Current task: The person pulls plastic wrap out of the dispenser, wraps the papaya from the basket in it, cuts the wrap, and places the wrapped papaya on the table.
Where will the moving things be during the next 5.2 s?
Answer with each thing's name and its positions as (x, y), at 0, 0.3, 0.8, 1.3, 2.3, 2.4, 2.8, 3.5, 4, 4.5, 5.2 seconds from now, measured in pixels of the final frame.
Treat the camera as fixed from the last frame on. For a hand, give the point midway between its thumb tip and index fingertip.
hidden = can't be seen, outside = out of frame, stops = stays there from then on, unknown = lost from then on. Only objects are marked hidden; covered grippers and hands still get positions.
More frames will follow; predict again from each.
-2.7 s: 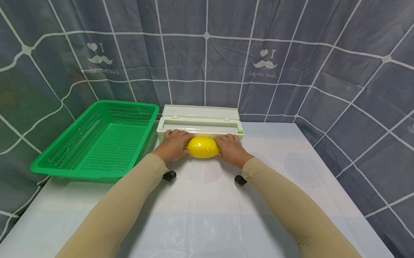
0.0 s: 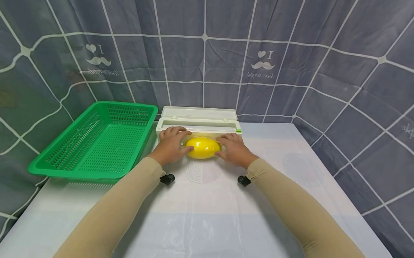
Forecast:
yellow papaya: (202, 148) (203, 148) (205, 148) (204, 149) (220, 143) stops
clear plastic wrap sheet: (202, 142) (203, 142) (206, 143) (206, 144) (229, 141) stops
left hand: (190, 141) (191, 139) (193, 136) (193, 136) (212, 127) (215, 127) (231, 128) (236, 131) (236, 130) (234, 130) (232, 130)
right hand: (213, 146) (216, 141) (227, 133) (231, 134) (234, 130) stops

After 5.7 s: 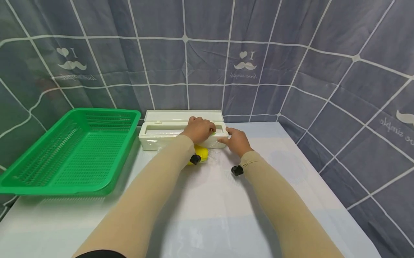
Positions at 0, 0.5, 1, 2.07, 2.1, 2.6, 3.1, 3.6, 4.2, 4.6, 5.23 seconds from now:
small green slide cutter: (212, 130) (201, 131) (191, 131) (186, 132) (186, 132) (186, 132) (177, 132) (158, 132) (146, 133) (143, 133) hidden
left hand: (212, 132) (201, 133) (192, 132) (186, 134) (186, 134) (185, 133) (176, 133) (155, 135) (144, 135) (140, 133) (149, 136)

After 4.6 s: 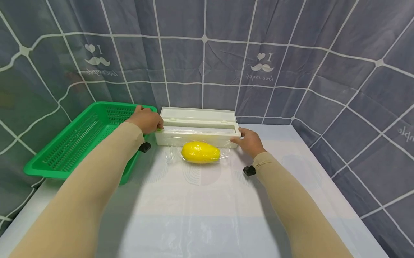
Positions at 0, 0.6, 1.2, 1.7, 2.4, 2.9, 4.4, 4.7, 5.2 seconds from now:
yellow papaya: (201, 152) (201, 152) (201, 152) (201, 152) (201, 152) (201, 152) (200, 161) stops
clear plastic wrap sheet: (199, 146) (199, 146) (199, 146) (199, 146) (200, 145) (200, 147) (199, 160) (200, 164) (206, 163)
left hand: (156, 128) (165, 132) (162, 132) (163, 132) (165, 132) (161, 133) (157, 156) (174, 164) (188, 162)
right hand: (233, 133) (233, 133) (235, 133) (235, 131) (227, 136) (228, 137) (230, 156) (229, 165) (231, 163)

